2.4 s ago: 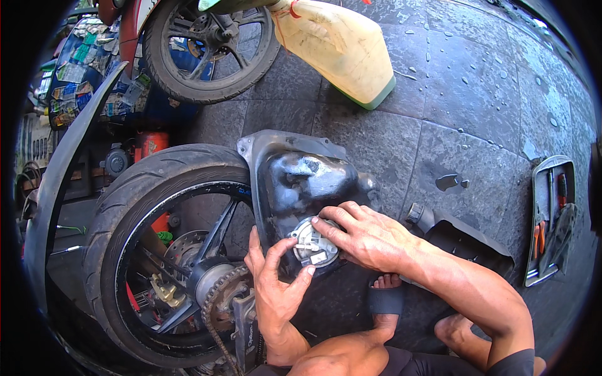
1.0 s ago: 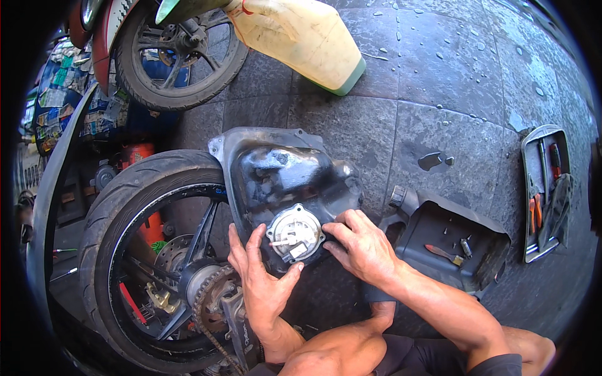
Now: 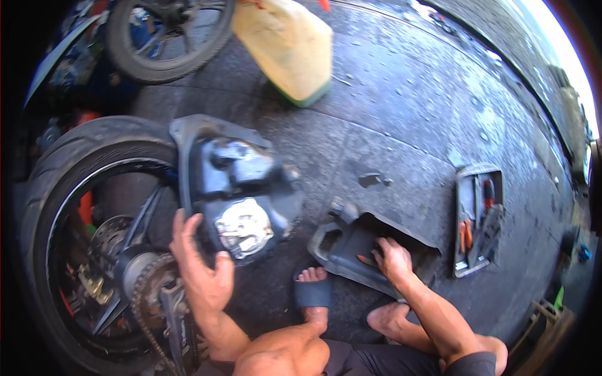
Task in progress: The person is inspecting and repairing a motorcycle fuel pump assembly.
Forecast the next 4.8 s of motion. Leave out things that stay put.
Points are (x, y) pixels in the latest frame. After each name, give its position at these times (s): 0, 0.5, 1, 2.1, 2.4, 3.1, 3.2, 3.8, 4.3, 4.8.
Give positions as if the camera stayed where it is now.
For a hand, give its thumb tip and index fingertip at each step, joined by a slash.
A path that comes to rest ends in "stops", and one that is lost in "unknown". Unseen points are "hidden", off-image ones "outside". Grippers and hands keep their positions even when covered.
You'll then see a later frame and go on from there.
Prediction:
small metal nut: hidden (294, 240) (268, 234) (269, 233) stops
small metal nut: hidden hidden hidden hidden hidden hidden hidden (266, 200) (250, 203) hidden
left hand: (217, 258)/(195, 217) (224, 258)/(202, 218) (224, 258)/(204, 219) (210, 255)/(197, 219) (211, 254)/(199, 219) (208, 254)/(198, 218) (208, 254)/(197, 218) (226, 252)/(210, 219) (229, 253)/(212, 220) (226, 254)/(207, 224)
right hand: (375, 251)/(378, 243) (300, 246)/(299, 236) (277, 238)/(276, 229) (278, 241)/(277, 230) (277, 242)/(280, 232) (369, 240)/(374, 237) (379, 237)/(387, 236) (279, 207)/(278, 199) (265, 206)/(261, 195) (258, 205)/(262, 194)

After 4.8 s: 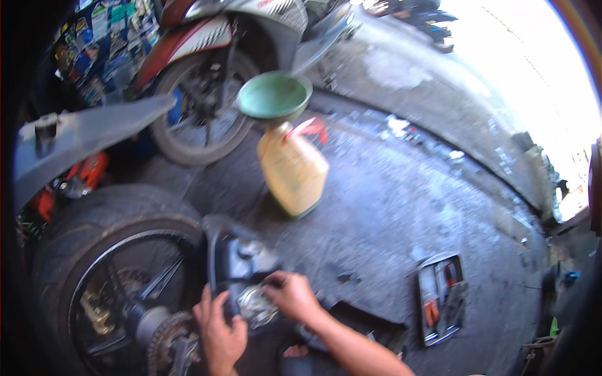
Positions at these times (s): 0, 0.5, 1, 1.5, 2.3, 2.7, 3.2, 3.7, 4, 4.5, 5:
small metal nut: hidden hidden hidden hidden (281, 329) (262, 325) stops
left hand: (235, 321)/(223, 295) (245, 310)/(231, 289) (249, 314)/(235, 291) (230, 321)/(225, 292) (230, 323)/(223, 296) (232, 325)/(224, 296) (236, 325)/(228, 298) (237, 323)/(228, 298) (236, 323)/(227, 298) (243, 322)/(232, 296) (234, 321)/(227, 296)
right hand: (263, 289)/(265, 282) (264, 281)/(274, 281) (271, 282)/(281, 280) (358, 332)/(361, 329) (287, 332)/(287, 327) (263, 328)/(267, 324) (264, 328)/(267, 324) (261, 329)/(266, 325) (259, 326)/(266, 326) (262, 324)/(272, 325) (255, 325)/(266, 322)

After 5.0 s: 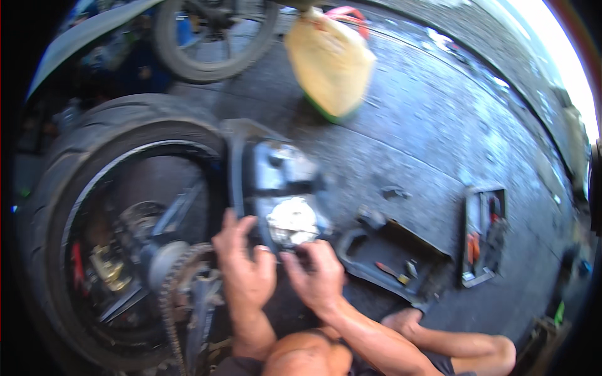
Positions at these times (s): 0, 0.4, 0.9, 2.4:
left hand: (259, 250)/(250, 219) (254, 249)/(253, 218) (271, 249)/(266, 219) (253, 246)/(258, 222)
right hand: (285, 254)/(297, 249) (380, 255)/(387, 251) (404, 251)/(409, 250) (279, 218)/(281, 205)

